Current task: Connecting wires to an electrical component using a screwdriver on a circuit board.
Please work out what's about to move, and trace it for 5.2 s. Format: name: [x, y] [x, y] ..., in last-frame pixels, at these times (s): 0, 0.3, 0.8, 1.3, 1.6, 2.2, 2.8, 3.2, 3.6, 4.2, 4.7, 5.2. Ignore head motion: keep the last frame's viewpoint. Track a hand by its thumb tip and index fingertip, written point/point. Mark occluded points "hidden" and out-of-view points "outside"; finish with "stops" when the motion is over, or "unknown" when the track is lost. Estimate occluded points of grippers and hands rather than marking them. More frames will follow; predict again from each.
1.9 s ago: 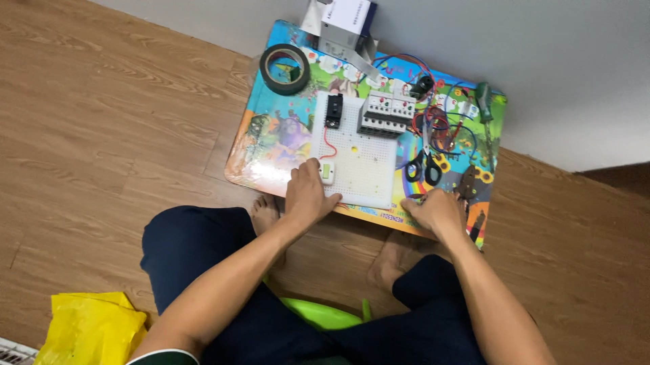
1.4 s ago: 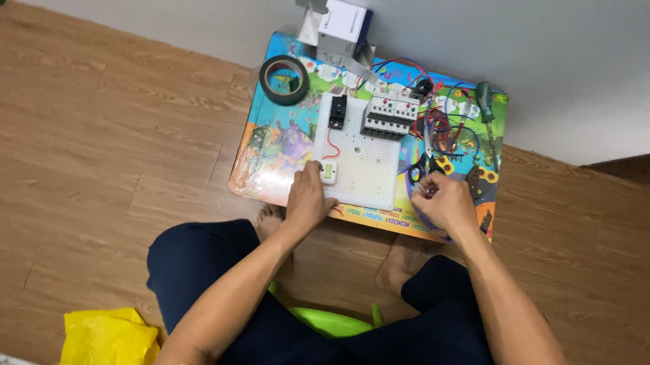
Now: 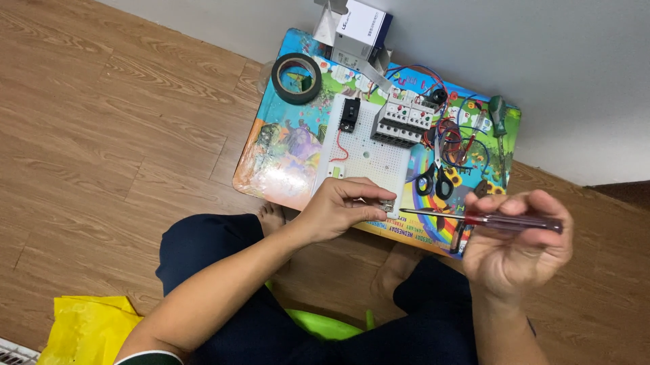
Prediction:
screwdriver with dark red handle: [487, 220] [472, 220] [462, 223] [398, 176] [377, 186] [410, 168] [398, 172] [396, 173] [389, 166] [392, 174] stops
small metal terminal: [386, 205] [385, 209] [382, 205] [362, 183] [362, 183] [362, 184] [361, 186] [360, 186] [360, 177] [362, 188] stops
left hand: [386, 218]/[394, 197] [385, 218]/[395, 198] [385, 214]/[395, 197] [366, 191]/[372, 179] [362, 190]/[361, 185] [358, 189]/[364, 181] [360, 191]/[364, 182] [360, 192]/[362, 182] [358, 184]/[361, 175] [361, 191]/[364, 185] stops
right hand: [546, 236]/[537, 196] [526, 239]/[512, 199] [479, 250]/[481, 210] [383, 175]/[397, 147] [367, 187]/[365, 168] [400, 165]/[408, 147] [388, 169]/[394, 153] [386, 170]/[391, 154] [380, 166]/[383, 150] [386, 171]/[385, 162] stops

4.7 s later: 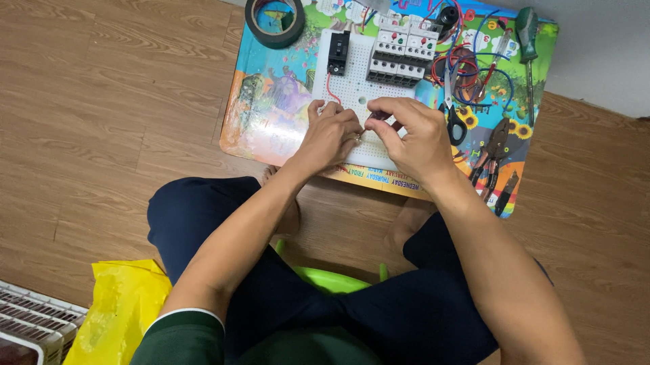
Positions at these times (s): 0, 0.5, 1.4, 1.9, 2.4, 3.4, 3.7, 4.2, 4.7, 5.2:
screwdriver with dark red handle: [376, 118] [374, 119] [353, 125] [354, 126] [366, 126] [365, 126] [366, 129] [362, 129] [352, 132] [355, 135]
right hand: [368, 117]/[368, 107] [365, 115]/[363, 106] [355, 127]/[341, 106] [357, 128]/[342, 101] [370, 126]/[369, 108] [361, 125]/[361, 106] [367, 125]/[369, 109] [367, 127]/[351, 115] [354, 134]/[342, 125] [362, 133]/[371, 135]

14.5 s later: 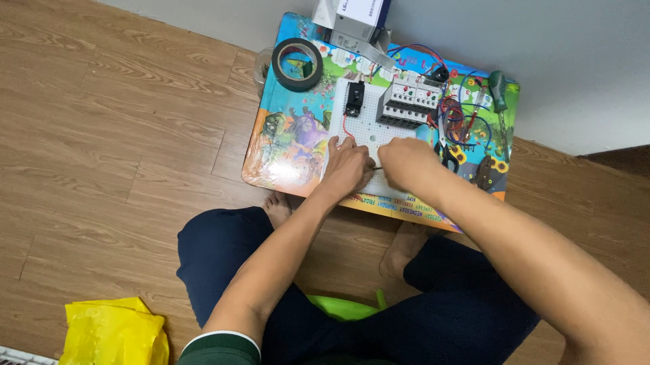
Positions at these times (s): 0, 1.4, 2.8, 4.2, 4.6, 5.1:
screwdriver with dark red handle: [380, 168] [399, 163] [431, 151] [377, 202] [376, 199] [387, 197]
short red wire with a free end: hidden hidden [348, 193] [366, 198] stops
left hand: [368, 175]/[367, 165] [371, 174]/[371, 166] [352, 148]/[356, 138] [357, 193]/[354, 195] [351, 195]/[354, 195] [353, 200]/[353, 198]
right hand: [395, 169]/[394, 169] [407, 161]/[395, 157] [420, 145]/[416, 138] [371, 206]/[371, 201] [367, 202]/[367, 199] [377, 204]/[376, 199]

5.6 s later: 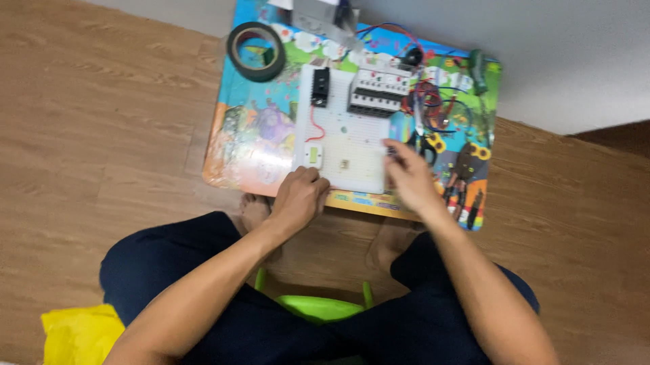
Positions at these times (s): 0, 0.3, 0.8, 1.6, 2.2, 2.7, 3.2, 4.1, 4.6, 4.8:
screwdriver with dark red handle: [396, 157] [411, 164] [346, 187] [338, 196] [326, 198] [337, 194] [337, 195] [346, 185] [336, 180] [339, 179]
short red wire with a free end: [329, 185] [329, 180] [325, 183] [311, 186] [304, 185] [311, 186] [315, 188] [323, 180] [319, 173] [314, 179]
left hand: [327, 187]/[324, 192] [325, 185]/[323, 185] [326, 185]/[319, 184] [308, 185]/[309, 181] [301, 185]/[304, 175] [306, 183]/[306, 182] [311, 183]/[306, 186] [316, 182]/[315, 183] [315, 183]/[319, 187] [299, 187]/[307, 181]
right hand: [387, 165]/[382, 143] [393, 165]/[391, 158] [334, 185]/[337, 181] [324, 194]/[325, 188] [312, 190]/[317, 186] [321, 195]/[322, 182] [324, 189]/[329, 190] [337, 185]/[339, 181] [326, 169]/[330, 172] [328, 170]/[332, 170]

